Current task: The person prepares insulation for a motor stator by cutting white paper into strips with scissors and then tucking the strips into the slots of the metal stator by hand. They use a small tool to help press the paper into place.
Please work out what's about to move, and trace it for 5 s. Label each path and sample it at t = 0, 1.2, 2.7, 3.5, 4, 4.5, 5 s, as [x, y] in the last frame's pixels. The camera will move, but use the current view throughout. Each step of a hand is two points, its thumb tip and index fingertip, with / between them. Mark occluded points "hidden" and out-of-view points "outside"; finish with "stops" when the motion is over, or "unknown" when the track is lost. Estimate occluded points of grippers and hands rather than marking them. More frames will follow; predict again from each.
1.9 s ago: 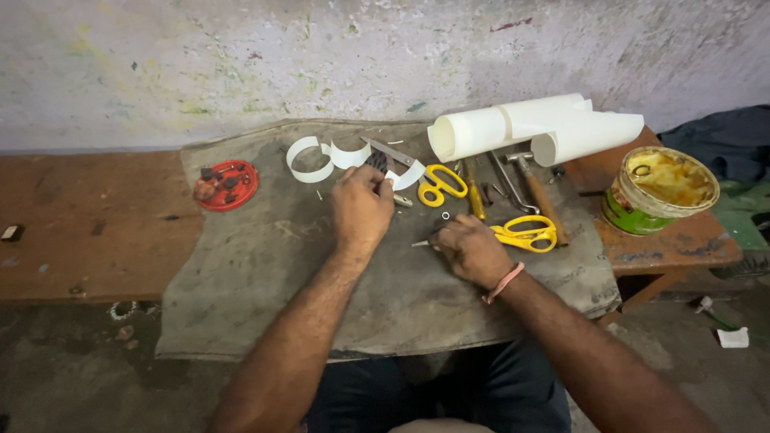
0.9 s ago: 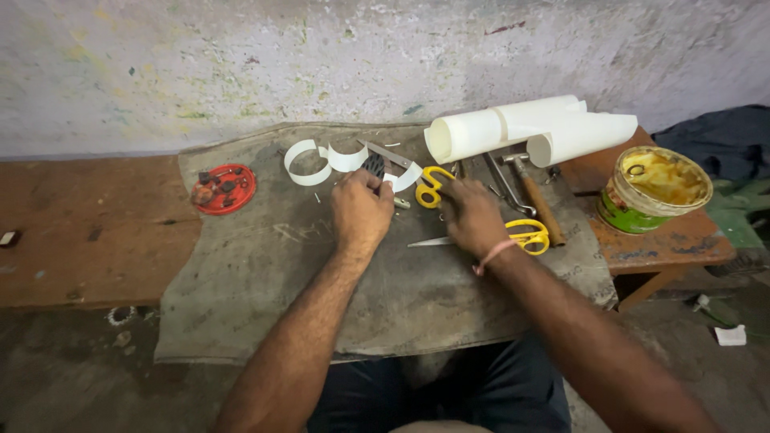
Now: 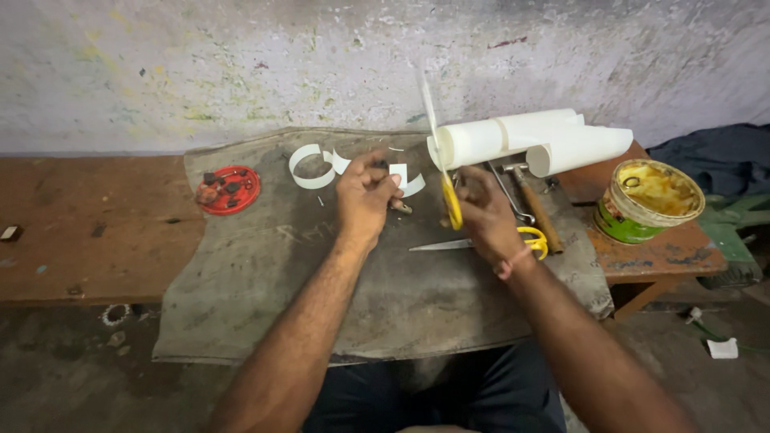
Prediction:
large yellow-handled scissors: [443, 168] [451, 203] [454, 203] [454, 202] [467, 200] [456, 202] [454, 201]
small white paper piece: [398, 174] [426, 123] [432, 120] stops
left hand: [396, 179]/[385, 156] [429, 128]/[424, 116] [437, 126]/[430, 115] [437, 125]/[430, 114] [437, 122]/[439, 109] [428, 120]/[425, 78] [428, 122]/[423, 67]
right hand: [452, 202]/[458, 171] [460, 257]/[452, 210] [461, 255]/[456, 210] [461, 255]/[456, 211] [473, 251]/[461, 208] [472, 256]/[456, 213] [466, 258]/[458, 212]

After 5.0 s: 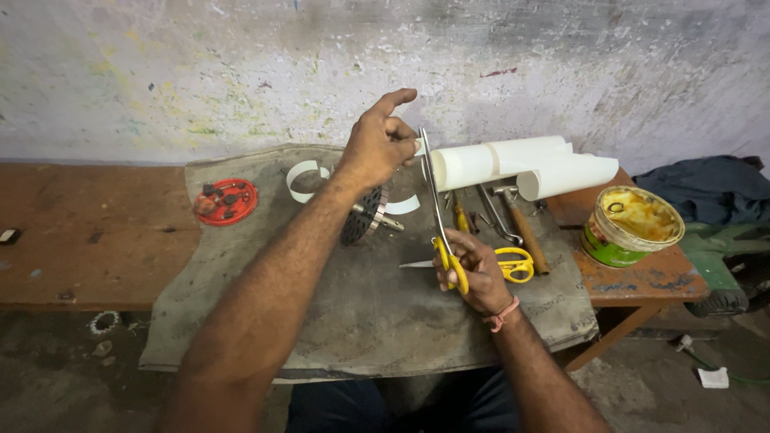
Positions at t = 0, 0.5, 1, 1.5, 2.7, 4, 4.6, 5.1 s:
large yellow-handled scissors: [439, 221] [440, 222] [443, 220] [431, 221] [431, 200] stops
smaller yellow-handled scissors: [499, 263] [499, 263] [499, 263] [499, 263] [475, 253] stops
small white paper piece: [420, 147] [421, 147] [424, 148] [410, 210] [409, 258] [419, 270] stops
left hand: [414, 146]/[411, 94] [415, 144]/[412, 93] [421, 143]/[420, 109] [406, 202]/[401, 200] [404, 260]/[402, 241] [413, 266]/[409, 228] [412, 262]/[411, 249] [412, 262]/[415, 248]
right hand: [450, 277]/[443, 232] [450, 275]/[443, 232] [451, 273]/[444, 231] [430, 248]/[440, 229] [442, 253]/[436, 245] [424, 266]/[423, 261] stops

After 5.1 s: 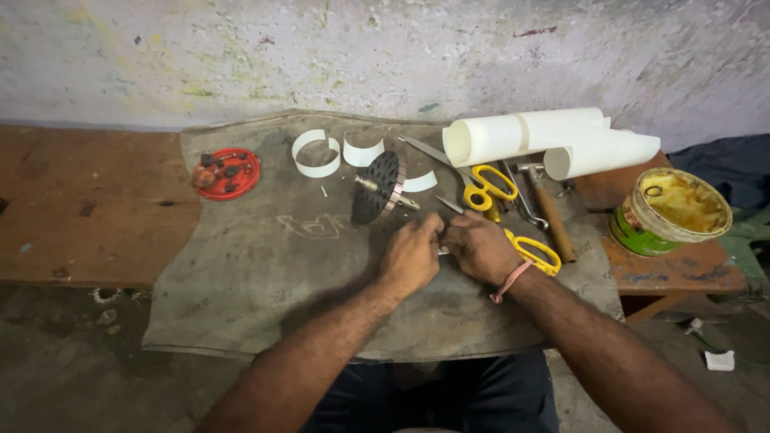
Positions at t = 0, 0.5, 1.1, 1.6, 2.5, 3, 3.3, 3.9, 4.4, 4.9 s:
smaller yellow-handled scissors: [508, 236] [508, 236] [508, 236] [508, 236] [509, 238] [522, 230] [530, 263] [522, 247] [521, 248] [523, 263]
small white paper piece: [444, 249] [443, 251] [444, 252] [443, 255] [445, 252] [442, 235] stops
left hand: [434, 242]/[438, 227] [432, 245]/[438, 225] [429, 255]/[438, 234] [430, 254]/[439, 236] [436, 258]/[430, 241] [452, 241]/[434, 206] [449, 239]/[431, 200] [447, 253]/[437, 232] [444, 254]/[438, 235] [444, 261]/[416, 210]
right hand: [450, 249]/[446, 247] [452, 249]/[450, 249] [459, 257]/[448, 248] [461, 265]/[454, 253] [471, 229]/[467, 220] [476, 214]/[477, 201] [476, 230]/[467, 220] [460, 233]/[459, 232] [460, 234]/[460, 228] [461, 231]/[458, 219]

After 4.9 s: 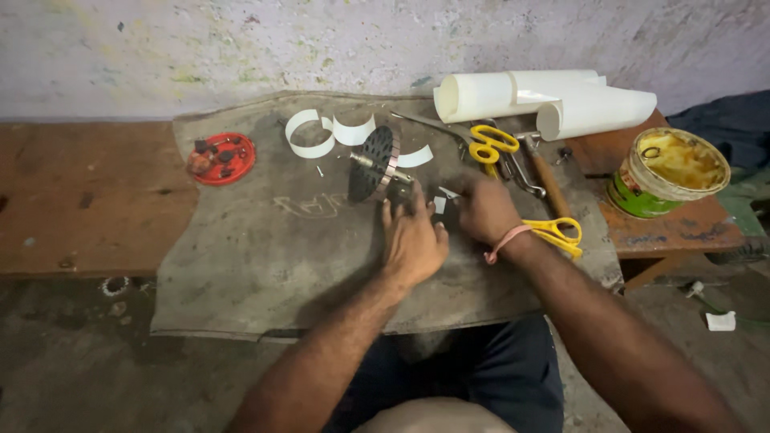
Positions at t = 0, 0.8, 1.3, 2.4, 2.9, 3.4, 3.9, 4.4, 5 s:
large yellow-handled scissors: [463, 140] [463, 140] [463, 140] [463, 140] [463, 140] [463, 140] [463, 140] [458, 132] [469, 162]
smaller yellow-handled scissors: [517, 224] [512, 229] [517, 237] [532, 211] stops
small white paper piece: [439, 204] [439, 208] [439, 205] [459, 208] [451, 203] [442, 215] [424, 198] [421, 181] [420, 113]
left hand: [440, 230]/[410, 180] [426, 217]/[437, 167] [427, 219]/[436, 168] [450, 210]/[462, 192] [445, 207]/[446, 198] [440, 214]/[437, 214] [420, 196]/[420, 194] [417, 191]/[414, 179] [418, 108]/[418, 113]
right hand: [456, 199]/[453, 187] [462, 224]/[438, 200] [462, 234]/[447, 221] [466, 198]/[464, 202] [457, 203]/[455, 197] [447, 214]/[456, 215] [476, 158]/[480, 144] [480, 145]/[478, 129] [477, 214]/[464, 166]

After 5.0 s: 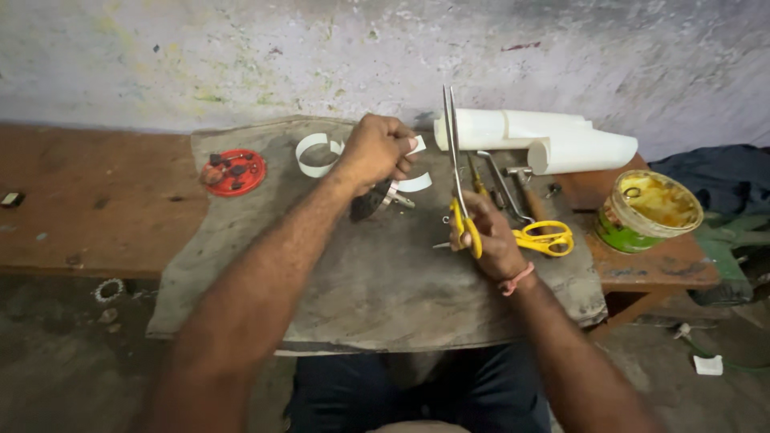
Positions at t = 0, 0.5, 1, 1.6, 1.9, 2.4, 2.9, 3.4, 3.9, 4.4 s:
large yellow-handled scissors: [458, 190] [455, 198] [457, 197] [459, 196] [460, 196] [460, 196] [457, 197] [465, 192] [470, 197] [471, 213]
small white paper piece: [416, 144] [440, 128] [443, 136] [443, 136] [444, 136] [440, 137] [439, 138] [437, 144] [409, 180] [407, 229]
left hand: [415, 140]/[415, 144] [437, 123]/[435, 128] [440, 131]/[440, 135] [441, 130]/[441, 135] [442, 131]/[441, 135] [440, 131]/[438, 139] [438, 132]/[438, 137] [436, 138]/[437, 136] [402, 181]/[402, 178] [402, 225]/[403, 226]
right hand: [464, 239]/[455, 195] [452, 253]/[455, 207] [453, 250]/[456, 207] [458, 251]/[456, 208] [458, 251]/[456, 208] [458, 249]/[458, 209] [455, 250]/[455, 213] [455, 234]/[469, 206] [470, 224]/[476, 216] [417, 228]/[416, 220]

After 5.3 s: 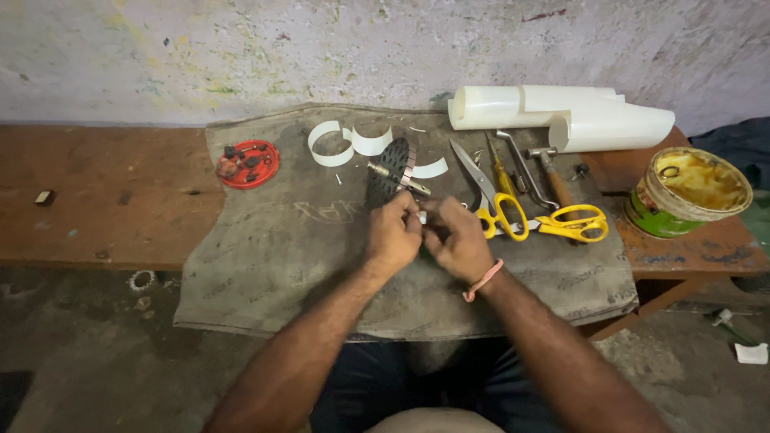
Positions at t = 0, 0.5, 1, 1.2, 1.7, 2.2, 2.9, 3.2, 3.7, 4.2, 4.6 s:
small white paper piece: [422, 216] [423, 217] [427, 214] [431, 210] [423, 195] [395, 175] [399, 180] stops
left hand: [415, 213]/[413, 212] [414, 217]/[414, 215] [409, 205]/[387, 192] [401, 189]/[388, 191] [394, 189]/[375, 192] [392, 195]/[376, 192] [395, 201]/[379, 198] stops
right hand: [428, 231]/[427, 209] [426, 230]/[426, 216] [428, 224]/[437, 213] [431, 219]/[441, 210] [421, 208]/[433, 194] [398, 181]/[401, 172] [400, 180]/[403, 179] [403, 187]/[404, 181] [401, 187]/[405, 179] [400, 190]/[406, 181] [410, 195]/[416, 185]

